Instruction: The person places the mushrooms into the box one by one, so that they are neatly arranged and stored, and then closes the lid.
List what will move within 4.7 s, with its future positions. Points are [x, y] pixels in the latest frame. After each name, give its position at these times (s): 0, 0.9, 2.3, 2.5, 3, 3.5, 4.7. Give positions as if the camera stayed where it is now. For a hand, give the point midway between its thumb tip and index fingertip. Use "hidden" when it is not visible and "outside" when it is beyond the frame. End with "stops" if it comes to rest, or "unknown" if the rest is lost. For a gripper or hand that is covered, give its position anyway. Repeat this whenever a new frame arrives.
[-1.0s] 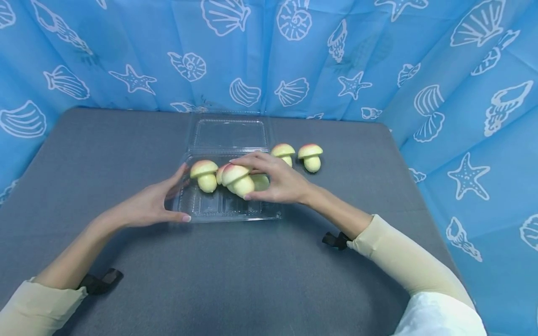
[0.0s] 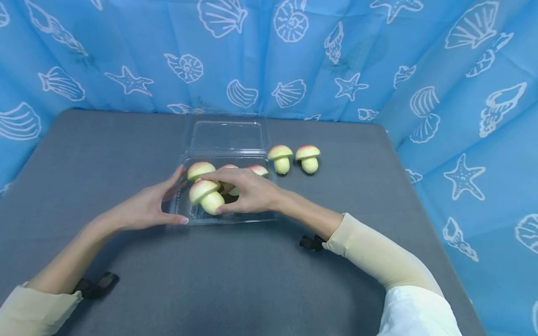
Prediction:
right hand: [212, 196] [206, 202] [225, 196] [232, 192] [254, 183] [284, 167] [313, 150]

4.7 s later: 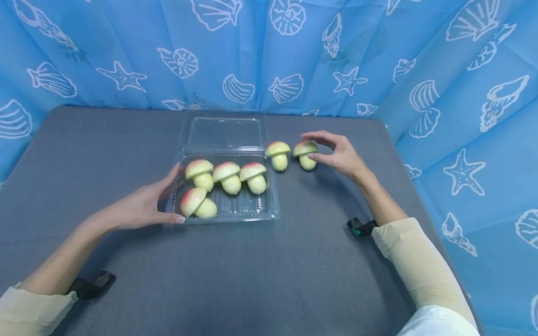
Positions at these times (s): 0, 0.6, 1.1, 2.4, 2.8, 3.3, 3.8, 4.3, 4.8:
yellow mushroom with red-tinged cap: [306, 155] [306, 155] [305, 153] [300, 148] [300, 148] [291, 157] [277, 167] [260, 175] [249, 181]
right hand: [311, 147] [311, 150] [309, 152] [305, 146] [304, 146] [294, 155] [280, 167] [265, 174] [252, 182]

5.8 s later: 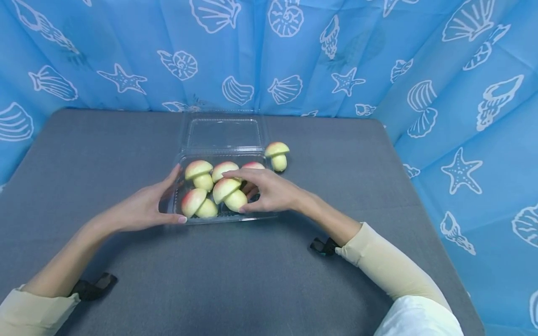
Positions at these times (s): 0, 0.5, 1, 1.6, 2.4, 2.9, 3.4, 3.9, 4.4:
right hand: [236, 195] [235, 197] [233, 199] [237, 200] [250, 190] [261, 177] [277, 160] [287, 150] [286, 148]

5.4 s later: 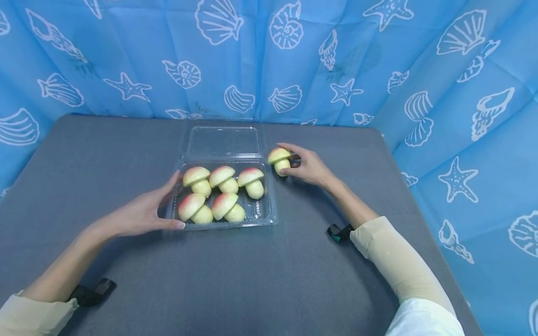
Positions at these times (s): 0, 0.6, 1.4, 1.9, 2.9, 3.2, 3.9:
yellow mushroom with red-tinged cap: [280, 161] [283, 159] [275, 168] [268, 177] [257, 196] [256, 199] [254, 200]
right hand: [284, 158] [288, 156] [278, 165] [273, 175] [261, 195] stops

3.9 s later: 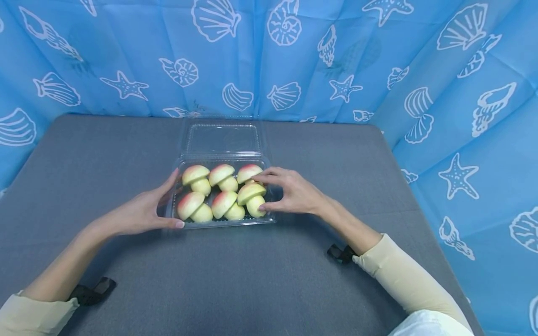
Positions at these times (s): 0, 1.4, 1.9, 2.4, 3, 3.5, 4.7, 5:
clear plastic box's hinged lid: [222, 139] [222, 139] [222, 139] [222, 140] [222, 136] [222, 119] [218, 128] [218, 144]
right hand: [260, 196] [270, 151] [269, 143] [269, 141] [269, 140] [271, 135] [282, 147] [284, 149]

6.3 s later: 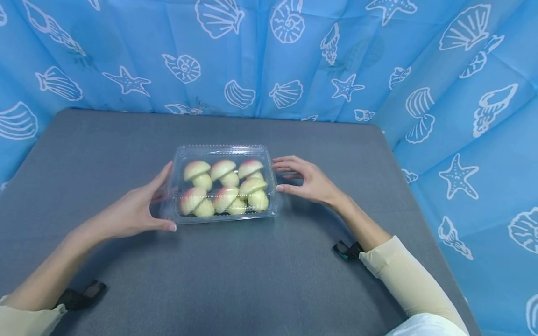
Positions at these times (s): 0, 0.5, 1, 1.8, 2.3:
right hand: [280, 177] [278, 187] [278, 191] stops

